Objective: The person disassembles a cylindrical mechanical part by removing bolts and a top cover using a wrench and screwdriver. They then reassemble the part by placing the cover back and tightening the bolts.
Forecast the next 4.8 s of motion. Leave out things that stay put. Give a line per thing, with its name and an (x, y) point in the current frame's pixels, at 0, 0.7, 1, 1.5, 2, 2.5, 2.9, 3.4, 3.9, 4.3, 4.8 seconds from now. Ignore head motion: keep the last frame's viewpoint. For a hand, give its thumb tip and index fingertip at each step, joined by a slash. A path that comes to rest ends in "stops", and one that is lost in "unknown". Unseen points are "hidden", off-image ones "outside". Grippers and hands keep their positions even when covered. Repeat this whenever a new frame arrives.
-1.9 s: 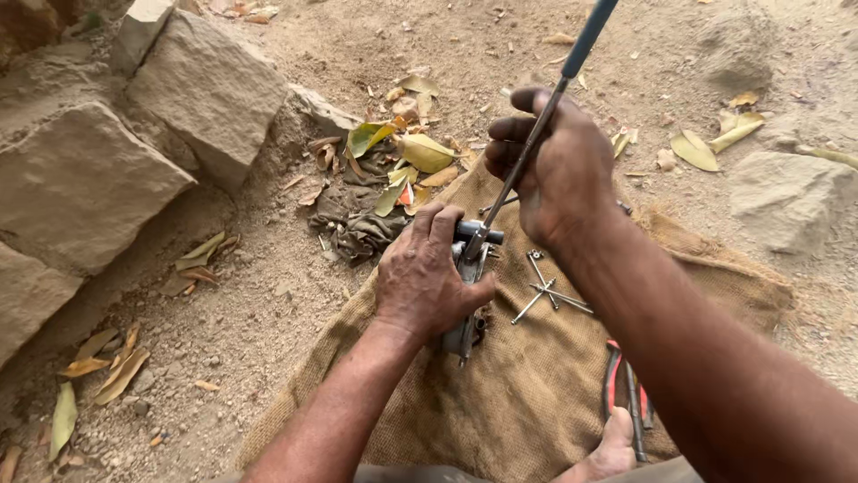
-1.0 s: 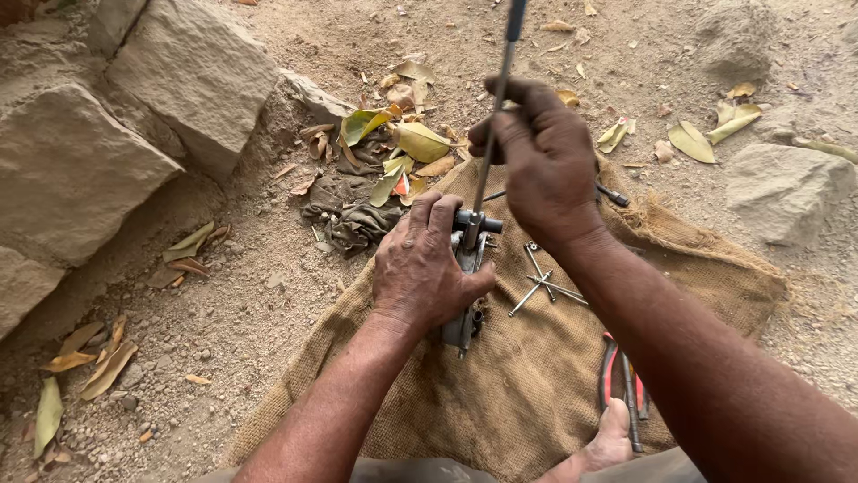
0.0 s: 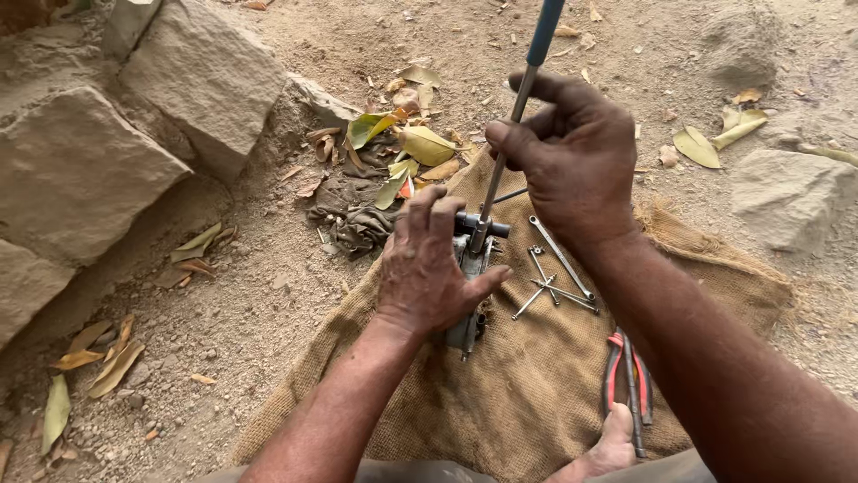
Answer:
blue T-handle socket wrench: (519, 105) (543, 100) (549, 97) (532, 101) (548, 100) (646, 120) (617, 167) (654, 186) (766, 159) (644, 115) (548, 113)
cylindrical metal housing: (466, 298) (472, 286) (472, 289) (470, 288) (469, 289) (467, 288) (470, 283) (469, 300) (480, 297) (461, 291) (447, 296)
black tubular valve fitting: (481, 227) (481, 222) (482, 225) (482, 225) (482, 226) (478, 227) (486, 224) (497, 252) (492, 255) (442, 247) (441, 252)
left hand: (499, 272)/(453, 203) (509, 280)/(464, 244) (497, 272)/(465, 243) (495, 271)/(461, 244) (495, 272)/(464, 241) (491, 271)/(463, 240) (489, 278)/(479, 233) (477, 304)/(489, 196) (500, 328)/(516, 231) (472, 306)/(458, 223) (470, 315)/(457, 228)
right hand: (499, 121)/(509, 86) (541, 110)/(532, 78) (524, 107)/(537, 64) (510, 101)/(519, 69) (521, 98)/(531, 64) (636, 103)/(645, 79) (611, 200)/(604, 191) (629, 197)/(632, 185) outside/(783, 101) outside/(742, 55) outside/(619, 7)

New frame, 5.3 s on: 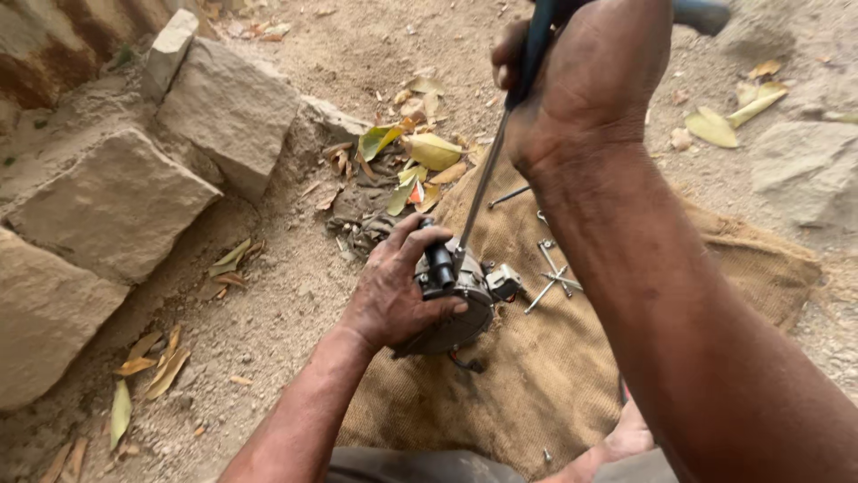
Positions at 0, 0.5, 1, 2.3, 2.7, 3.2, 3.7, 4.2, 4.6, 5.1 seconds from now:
blue T-handle socket wrench: (511, 107) (552, 115) (551, 133) (562, 110) (542, 125) (533, 116) (588, 123) (560, 111) (563, 125) (579, 125)
black tubular valve fitting: (437, 256) (450, 260) (450, 269) (462, 252) (447, 269) (454, 254) (458, 248) (461, 253) stops
left hand: (469, 314)/(447, 234) (464, 315)/(456, 236) (464, 329)/(464, 242) (487, 311)/(435, 228) (469, 325)/(437, 234) (477, 313)/(432, 232) (481, 305)/(431, 231) stops
right hand: outside outside (590, 95)/outside (584, 30)/outside outside/(572, 9) (595, 34)/(506, 83) (554, 151)/(561, 131) (522, 162)/(526, 137) (540, 165)/(537, 129) (540, 173)/(548, 132)

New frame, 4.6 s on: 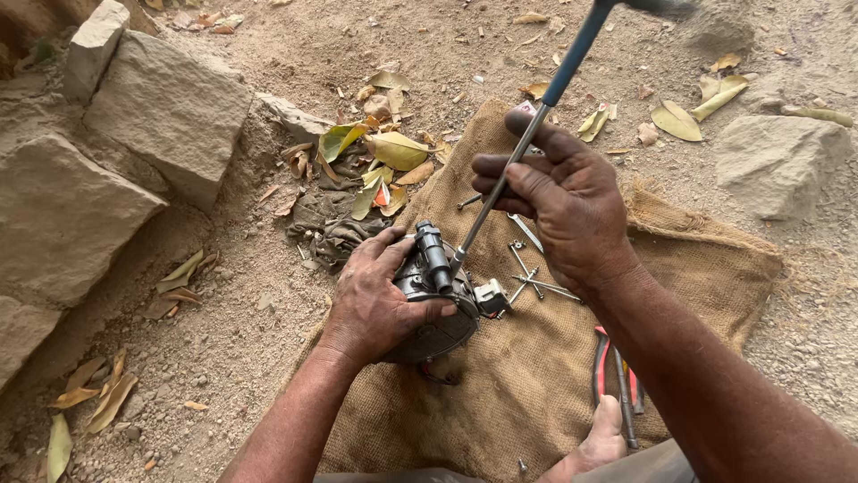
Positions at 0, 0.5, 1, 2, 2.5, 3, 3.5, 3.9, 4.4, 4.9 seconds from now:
blue T-handle socket wrench: (536, 123) (554, 122) (565, 122) (570, 131) (540, 122) (555, 124) (604, 131) (555, 239) (542, 244) (542, 244)
black tubular valve fitting: (433, 258) (433, 258) (436, 258) (432, 254) (432, 253) (432, 255) (426, 250) (406, 248) (421, 257) (427, 259)
left hand: (458, 313)/(405, 239) (458, 314)/(405, 239) (459, 314)/(405, 240) (456, 312)/(404, 239) (457, 312)/(405, 238) (456, 313)/(405, 240) (451, 308)/(402, 239) (432, 300)/(396, 233) (435, 316)/(409, 242) (437, 321)/(410, 243)
right hand: (513, 165)/(508, 126) (513, 172)/(520, 129) (503, 177)/(517, 142) (503, 184)/(504, 131) (507, 159)/(499, 113) (512, 173)/(520, 109) (581, 168)/(575, 114) (538, 218)/(545, 208) (431, 287)/(445, 270) (446, 279)/(442, 261)

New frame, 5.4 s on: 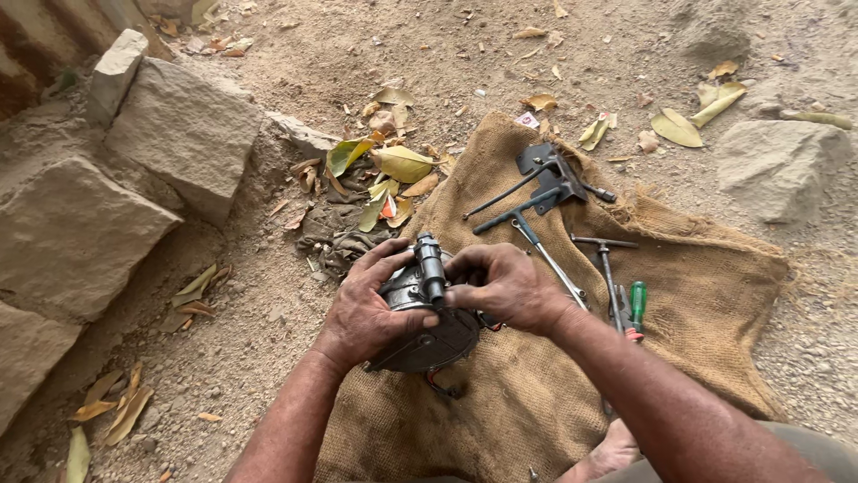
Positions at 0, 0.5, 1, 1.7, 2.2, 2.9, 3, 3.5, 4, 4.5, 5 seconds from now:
cylindrical metal housing: (426, 319) (426, 321) (421, 331) (418, 322) (424, 322) (458, 298) (466, 303) (469, 301) (450, 308) (444, 312) (442, 333)
black tubular valve fitting: (430, 267) (430, 268) (427, 283) (416, 263) (422, 262) (485, 267) (496, 269) (504, 263) (728, 151) (595, 204) (595, 204)
left hand: (440, 330)/(413, 256) (442, 330)/(414, 256) (440, 329)/(409, 255) (433, 318)/(399, 249) (437, 314)/(402, 248) (500, 335)/(432, 247) (505, 339)/(438, 249) (494, 339)/(444, 251) (473, 329)/(404, 240) (448, 356)/(396, 255) (433, 396)/(394, 275)
right hand: (444, 296)/(444, 281) (447, 293)/(446, 280) (482, 266)/(476, 252) (521, 469)/(523, 451) (536, 413)/(535, 402) (480, 278)/(502, 265) (486, 276)/(506, 266) (494, 274)/(516, 268) (726, 116)/(713, 140) (627, 232)/(620, 218) (513, 308)/(513, 321)

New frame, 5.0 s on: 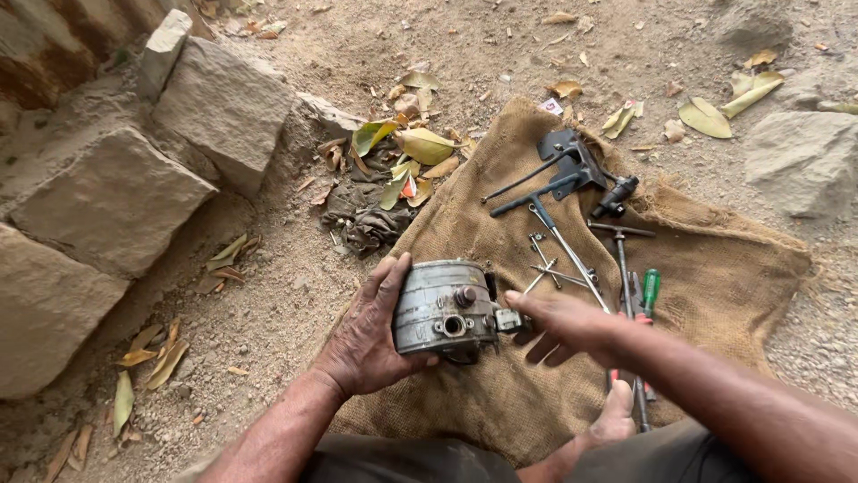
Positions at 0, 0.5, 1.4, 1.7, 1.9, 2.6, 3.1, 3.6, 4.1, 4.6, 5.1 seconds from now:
cylindrical metal housing: (445, 309) (433, 311) (457, 310) (465, 317) (456, 325) (465, 318) (468, 323) (456, 312) (463, 323) (460, 317) (461, 314)
left hand: (433, 367)/(403, 253) (391, 279)/(390, 262) (408, 290)/(405, 288) (412, 293)/(430, 310) (400, 292)/(430, 303) (457, 382)/(423, 278) (419, 303)/(401, 288) (428, 321)/(408, 285) (438, 342)/(415, 295) (425, 310)/(402, 287) (417, 294)/(406, 279)
right hand: (514, 290)/(515, 304) (505, 295)/(494, 324) (524, 289)/(511, 305) (525, 300)/(514, 309) (513, 300)/(506, 306) (507, 286)/(499, 272) (522, 294)/(520, 307) (504, 302)/(503, 283) (531, 253)/(532, 264) (583, 261)/(579, 255) (566, 261)/(588, 257)

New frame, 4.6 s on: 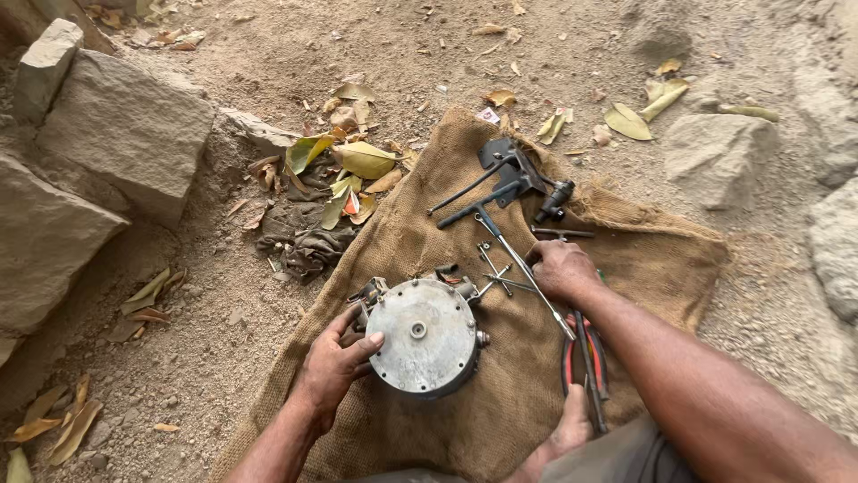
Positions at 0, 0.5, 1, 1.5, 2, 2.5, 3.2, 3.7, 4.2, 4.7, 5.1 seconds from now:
cylindrical metal housing: (420, 334) (420, 330) (420, 333) (423, 345) (421, 348) (417, 341) (409, 345) (413, 339) (426, 309) (422, 345) (428, 346)
silver ring spanner: (507, 247) (506, 250) (506, 257) (465, 310) (470, 383) (512, 312) (492, 327) (475, 285) (452, 328) (422, 385) (465, 434)
left hand: (383, 332)/(357, 308) (374, 316)/(362, 299) (429, 401)/(362, 300) (433, 414)/(376, 308) (445, 420)/(420, 317) (443, 404)/(459, 327) (451, 406)/(466, 330) (455, 397)/(469, 325) (459, 395)/(466, 350) (467, 481)/(472, 456) (384, 317)/(357, 290)
right hand: (534, 266)/(530, 260) (519, 267)/(538, 261) (533, 257)/(536, 272) (519, 300)/(515, 300) (492, 333)/(490, 334) (511, 270)/(522, 266) (524, 276)/(527, 282) (496, 249)/(498, 240) (338, 340)/(338, 341) (353, 445)/(345, 426) (540, 421)/(520, 428)

